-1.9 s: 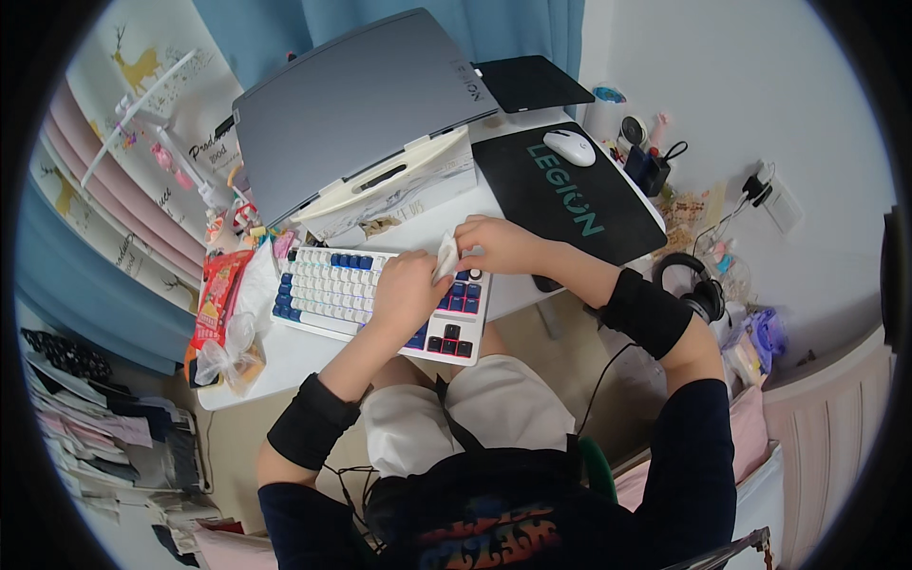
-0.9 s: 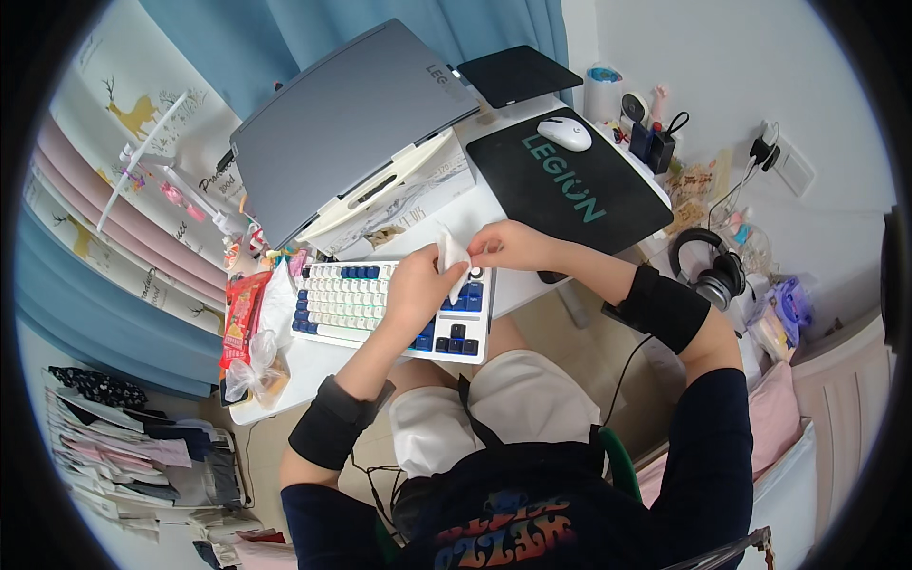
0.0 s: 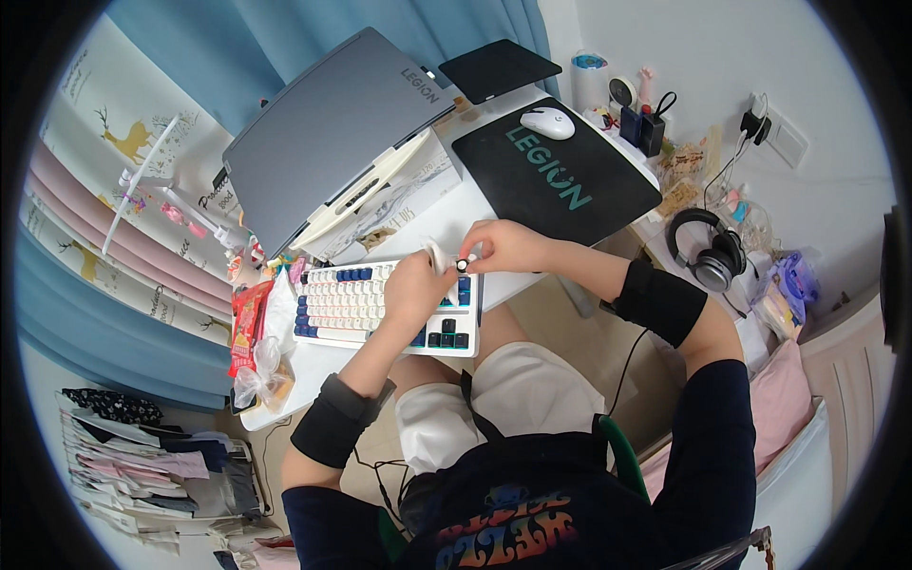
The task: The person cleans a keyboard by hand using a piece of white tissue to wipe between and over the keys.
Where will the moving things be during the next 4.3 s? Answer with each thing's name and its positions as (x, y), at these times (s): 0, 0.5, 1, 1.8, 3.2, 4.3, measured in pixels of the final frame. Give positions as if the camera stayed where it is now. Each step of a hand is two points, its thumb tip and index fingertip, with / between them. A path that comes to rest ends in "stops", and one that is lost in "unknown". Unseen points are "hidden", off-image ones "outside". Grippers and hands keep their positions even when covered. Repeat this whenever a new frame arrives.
white tissue: (437, 258) (440, 258) (447, 240) (447, 243) (442, 244) (460, 249)

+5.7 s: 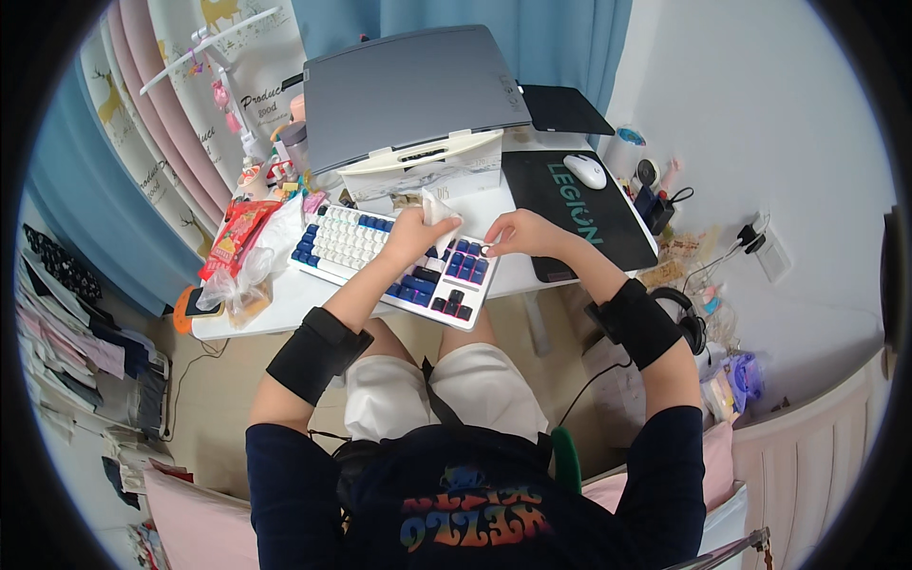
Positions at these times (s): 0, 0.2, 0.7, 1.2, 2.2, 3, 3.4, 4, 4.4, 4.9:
white tissue: (439, 215) (448, 209) (481, 203) (501, 223) (498, 248) (493, 254) (488, 261) (490, 257) stops
left hand: (457, 225)/(447, 224) (466, 213)/(464, 205) (469, 211)/(470, 208) (490, 250)/(478, 237) (500, 309)/(501, 274) (500, 311)/(502, 278) (495, 313)/(500, 277) stops
right hand: (488, 259)/(486, 245) (464, 229)/(465, 218) (491, 194)/(485, 193) (493, 216)/(491, 215) (505, 244)/(496, 243) (503, 251)/(490, 247) (497, 259)/(484, 255) (500, 253)/(488, 252) (494, 255)/(484, 255) (500, 248)/(489, 249)

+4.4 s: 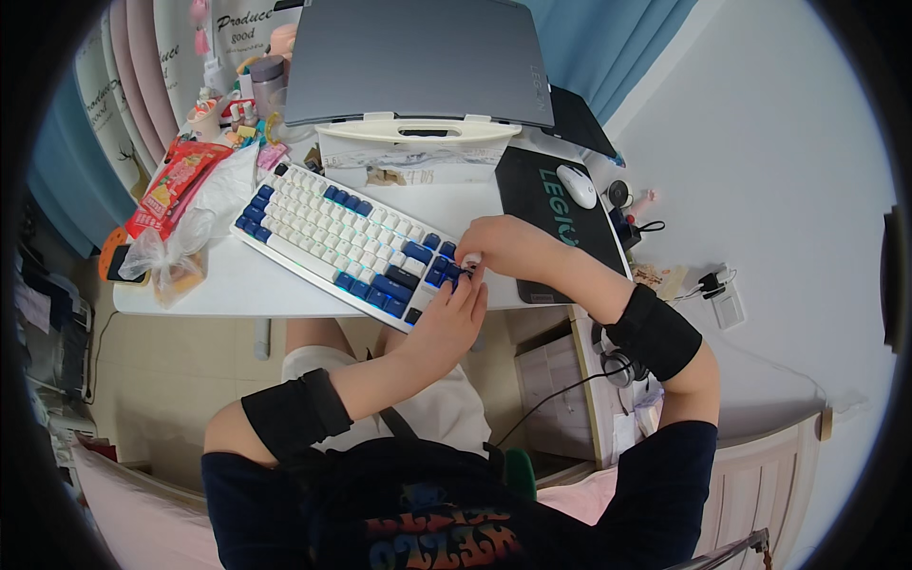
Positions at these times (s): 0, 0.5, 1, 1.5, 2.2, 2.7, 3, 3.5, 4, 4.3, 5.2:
white tissue: (472, 261) (473, 260) (468, 269) (479, 269) (457, 253) (470, 260) (481, 269) (477, 259) (482, 284) (488, 268) (473, 286)
left hand: (460, 323)/(477, 287) (460, 326)/(480, 288) (453, 330)/(474, 298) (448, 330)/(471, 305) (448, 335)/(474, 309) (449, 333)/(475, 308) (452, 333)/(477, 307) (449, 331)/(475, 307) (435, 353)/(470, 306) (414, 348)/(459, 300) (410, 337)/(455, 298)
right hand: (478, 262)/(466, 260) (485, 255)/(473, 254) (482, 271)/(470, 264) (492, 276)/(481, 254) (460, 262)/(460, 247) (478, 269)/(476, 257) (493, 278)/(489, 265) (480, 267)/(477, 254) (498, 282)/(489, 273) (496, 272)/(486, 261) (481, 292)/(469, 278)

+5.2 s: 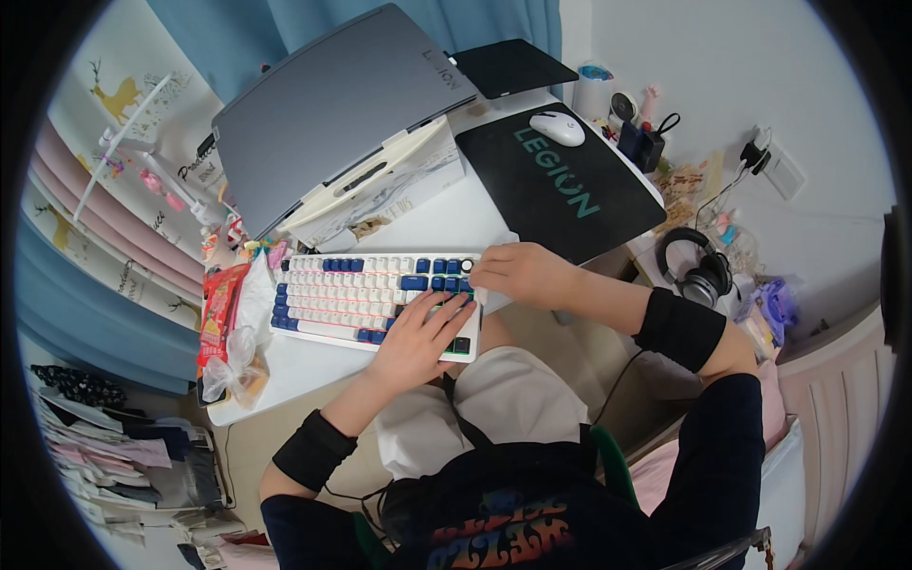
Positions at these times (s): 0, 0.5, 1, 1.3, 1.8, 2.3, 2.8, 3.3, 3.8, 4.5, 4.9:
white tissue: (487, 285) (491, 281) (518, 225) (491, 266) (495, 247) (477, 260) (469, 241) (476, 245) stops
left hand: (453, 354)/(472, 306) (456, 354)/(475, 304) (467, 361)/(483, 309) (448, 376)/(474, 311) (424, 378)/(446, 305) (426, 374)/(441, 303) (428, 372)/(439, 303) (434, 368)/(444, 300) (435, 368)/(448, 297) (441, 366)/(448, 290) (446, 315)/(434, 257)
right hand: (498, 287)/(479, 280) (497, 282)/(482, 277) (517, 269)/(499, 262) (506, 261)/(486, 252) (512, 241)/(492, 233) (479, 265)/(473, 257) (465, 251)/(471, 247) (471, 250)/(479, 244) stops

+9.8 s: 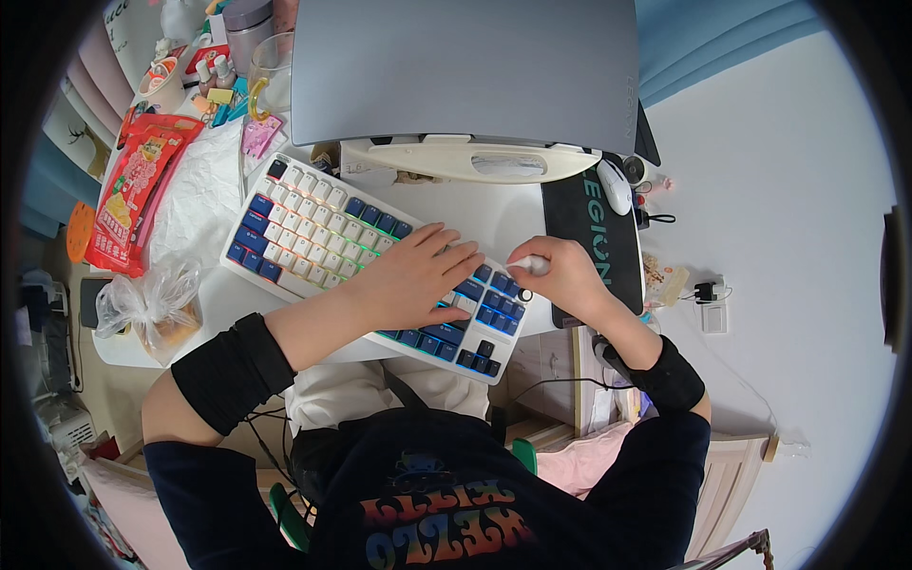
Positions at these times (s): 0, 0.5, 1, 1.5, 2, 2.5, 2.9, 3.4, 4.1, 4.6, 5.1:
white tissue: (530, 264) (529, 266) (532, 269) (537, 273) (512, 260) (538, 283) (514, 281) (516, 281) (515, 271) (529, 279) (524, 327)
left hand: (463, 316)/(477, 257) (463, 315)/(477, 255) (460, 313)/(476, 257) (452, 312)/(475, 255) (450, 308)/(474, 255) stops
right hand: (516, 273)/(518, 262) (516, 274)/(517, 265) (520, 278)/(518, 273) (530, 280)/(526, 278) (510, 268)/(504, 264) (536, 299)/(524, 290) (526, 294)/(514, 285) (524, 287)/(518, 278) (516, 276)/(511, 264) (521, 290)/(519, 276) (519, 325)/(522, 318)

